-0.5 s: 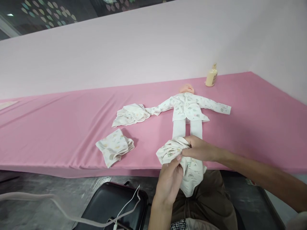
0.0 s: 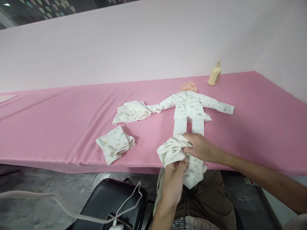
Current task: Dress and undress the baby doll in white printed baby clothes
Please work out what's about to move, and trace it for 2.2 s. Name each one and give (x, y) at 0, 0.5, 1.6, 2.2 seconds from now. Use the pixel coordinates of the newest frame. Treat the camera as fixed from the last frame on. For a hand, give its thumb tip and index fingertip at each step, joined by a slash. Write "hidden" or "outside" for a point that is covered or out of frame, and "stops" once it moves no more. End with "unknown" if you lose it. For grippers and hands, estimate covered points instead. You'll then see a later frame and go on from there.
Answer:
white printed baby pants: (183, 158) (182, 154) (184, 146) (186, 153)
left hand: (188, 157)/(183, 146) (185, 160)/(180, 156) (179, 152)/(173, 145) (171, 150)/(167, 147)
right hand: (187, 148)/(190, 146) (187, 143)/(186, 143) (182, 130)/(182, 126) (197, 151)/(188, 141)

